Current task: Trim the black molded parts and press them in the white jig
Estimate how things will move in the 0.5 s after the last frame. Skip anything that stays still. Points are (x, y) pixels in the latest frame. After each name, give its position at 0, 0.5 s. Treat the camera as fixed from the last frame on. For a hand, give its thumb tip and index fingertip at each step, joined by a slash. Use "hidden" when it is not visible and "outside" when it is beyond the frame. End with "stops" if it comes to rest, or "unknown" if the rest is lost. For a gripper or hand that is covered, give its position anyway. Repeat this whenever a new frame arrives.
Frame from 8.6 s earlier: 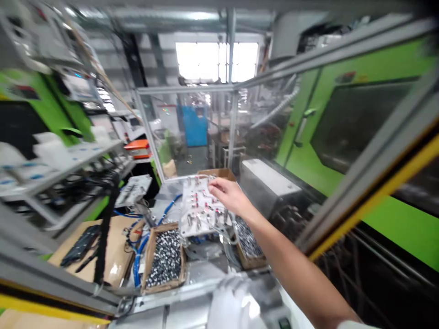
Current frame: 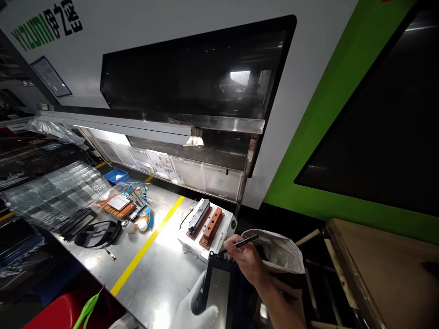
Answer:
black molded plastic frame: (218, 291) (207, 287)
black pen-shaped deburring tool: (241, 243) (263, 257)
left hand: (209, 298)/(209, 279) (208, 282)/(202, 263)
right hand: (227, 242)/(228, 252) (241, 248)/(238, 249)

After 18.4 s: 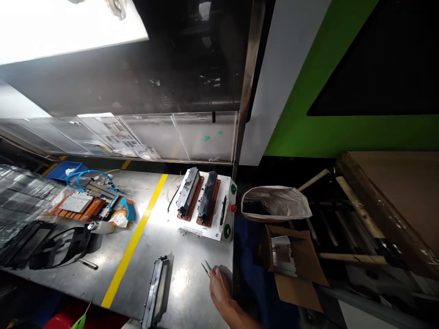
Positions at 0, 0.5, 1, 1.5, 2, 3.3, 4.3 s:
silver utility knife: (229, 277) (236, 270) (230, 199) hidden hidden hidden hidden

